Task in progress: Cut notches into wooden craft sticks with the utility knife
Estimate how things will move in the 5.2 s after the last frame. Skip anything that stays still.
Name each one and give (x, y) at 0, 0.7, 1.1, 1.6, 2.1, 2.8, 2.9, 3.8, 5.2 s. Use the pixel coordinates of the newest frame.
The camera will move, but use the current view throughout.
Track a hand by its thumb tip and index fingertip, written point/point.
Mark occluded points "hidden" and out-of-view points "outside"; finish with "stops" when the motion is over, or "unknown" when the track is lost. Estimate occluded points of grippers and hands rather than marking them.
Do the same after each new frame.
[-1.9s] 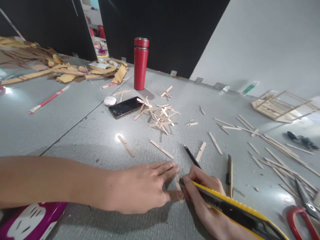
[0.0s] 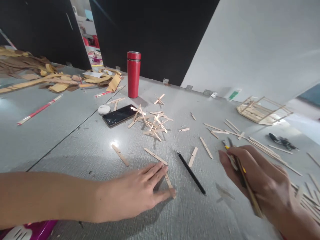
slim gold and black craft knife: hidden (210, 198) (208, 198) (212, 194) (209, 174) (207, 170) (207, 169) (203, 166) (213, 201)
left hand: (149, 196)/(176, 190) (153, 197)/(180, 194) (153, 196)/(180, 194) (147, 197)/(177, 196) (148, 199)/(178, 198) (142, 199)/(179, 199) (144, 198)/(178, 199) (143, 198)/(178, 199) (151, 194)/(180, 196)

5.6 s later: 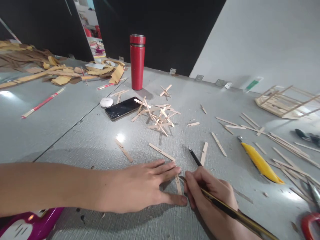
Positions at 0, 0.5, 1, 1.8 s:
slim gold and black craft knife: (225, 209) (223, 211) (223, 215) (219, 224)
left hand: (158, 194)/(188, 199) (158, 198)/(188, 197) (159, 201)/(186, 196) (156, 200)/(185, 199)
right hand: (185, 172)/(191, 193) (183, 174)/(192, 194) (184, 173)/(191, 195) (183, 180)/(192, 202)

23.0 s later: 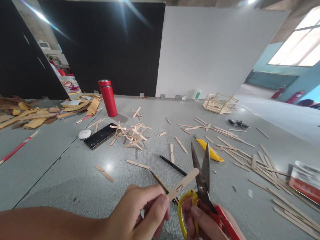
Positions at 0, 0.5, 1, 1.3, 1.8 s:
slim gold and black craft knife: (163, 186) (163, 186) (163, 186) (163, 186) (179, 179)
notched wooden craft stick: (180, 187) (148, 209) (144, 200) (142, 195) (142, 195)
left hand: (170, 194)/(161, 223) (146, 199)/(127, 209) (139, 189)/(139, 192) (126, 235)/(154, 212) (139, 226)/(157, 205)

